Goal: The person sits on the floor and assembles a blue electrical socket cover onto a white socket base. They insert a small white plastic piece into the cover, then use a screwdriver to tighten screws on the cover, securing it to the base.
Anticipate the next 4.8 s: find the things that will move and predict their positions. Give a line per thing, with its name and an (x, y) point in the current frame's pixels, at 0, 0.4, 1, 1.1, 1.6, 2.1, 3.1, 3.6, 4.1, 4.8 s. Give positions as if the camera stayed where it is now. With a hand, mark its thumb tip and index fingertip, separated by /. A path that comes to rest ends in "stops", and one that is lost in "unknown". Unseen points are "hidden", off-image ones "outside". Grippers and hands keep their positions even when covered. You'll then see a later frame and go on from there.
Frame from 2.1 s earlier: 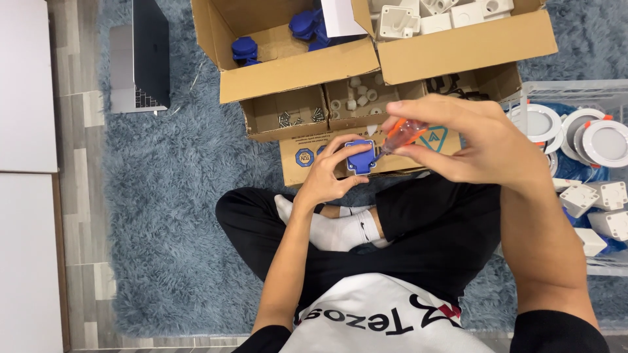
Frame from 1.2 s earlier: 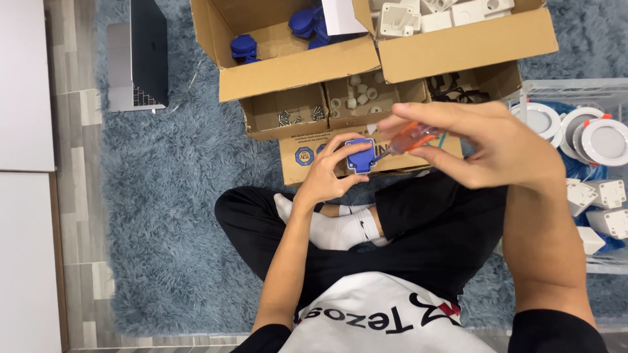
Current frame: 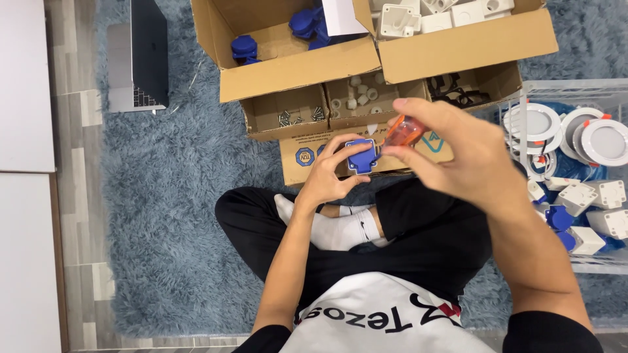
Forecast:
white socket base with blue cover: (360, 156) (359, 158) (361, 162) (364, 164) (361, 168) (357, 185) (371, 200) (384, 208) (381, 198) (373, 205)
orange-handled screwdriver: (397, 137) (457, 131) (458, 144) (450, 140) (413, 144) stops
left hand: (371, 178)/(370, 146) (370, 178)/(369, 146) (369, 182)/(356, 144) (365, 184)/(353, 143) (330, 166)/(363, 159) (361, 208)/(346, 159) (372, 220)/(362, 174) (385, 241)/(375, 179) (383, 221)/(378, 181) (376, 227)/(367, 185)
right hand: (386, 150)/(398, 109) (457, 138)/(508, 97) (496, 145)/(510, 136) (487, 144)/(500, 134) (443, 151)/(449, 141) (429, 162)/(434, 148) (384, 225)/(388, 183) (394, 223)/(399, 183) (398, 212)/(395, 169) (382, 223)/(389, 175)

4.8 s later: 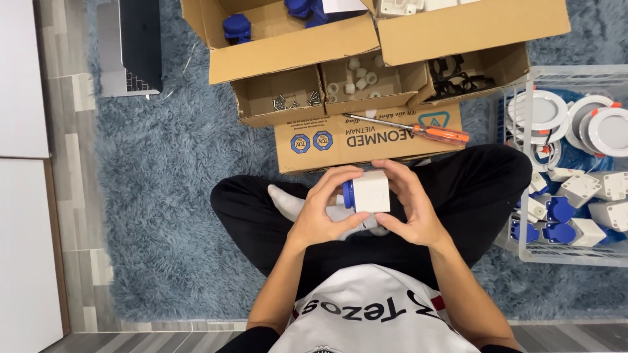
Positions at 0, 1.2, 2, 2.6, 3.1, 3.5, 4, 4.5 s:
left hand: (368, 216)/(360, 173) (363, 214)/(363, 175) (367, 220)/(362, 177) (367, 220)/(359, 174) (362, 214)/(355, 172) (365, 218)/(356, 179) (357, 210)/(355, 174) (365, 219)/(360, 185)
right hand: (376, 212)/(384, 162) (378, 210)/(378, 170) (384, 204)/(380, 171) (383, 207)/(384, 161) (372, 219)/(374, 179) (384, 207)/(376, 168) (373, 219)/(372, 183) (381, 205)/(373, 173)

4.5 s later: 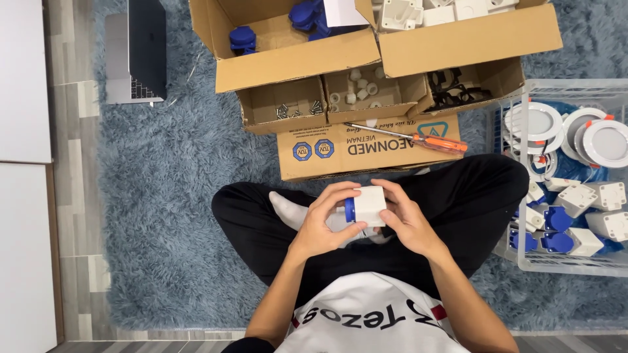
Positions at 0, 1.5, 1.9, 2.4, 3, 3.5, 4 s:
white socket base with blue cover: (365, 207) (568, 168) hidden hidden hidden hidden hidden
blue socket cover: (242, 39) (242, 39) (242, 39) (242, 39) (240, 26) (252, 8) (325, 56)
left hand: (365, 227)/(359, 193) (366, 226)/(359, 204) (366, 225)/(354, 203) (370, 222)/(358, 202) (366, 218)/(360, 199) (367, 216)/(362, 197) (359, 215)/(360, 198)
right hand: (380, 213)/(372, 182) (588, 172)/(608, 169) (586, 119)/(603, 115) (371, 24)/(370, 1) (228, 35)/(230, 14) (240, 33)/(237, 10) (318, 86)/(311, 40)

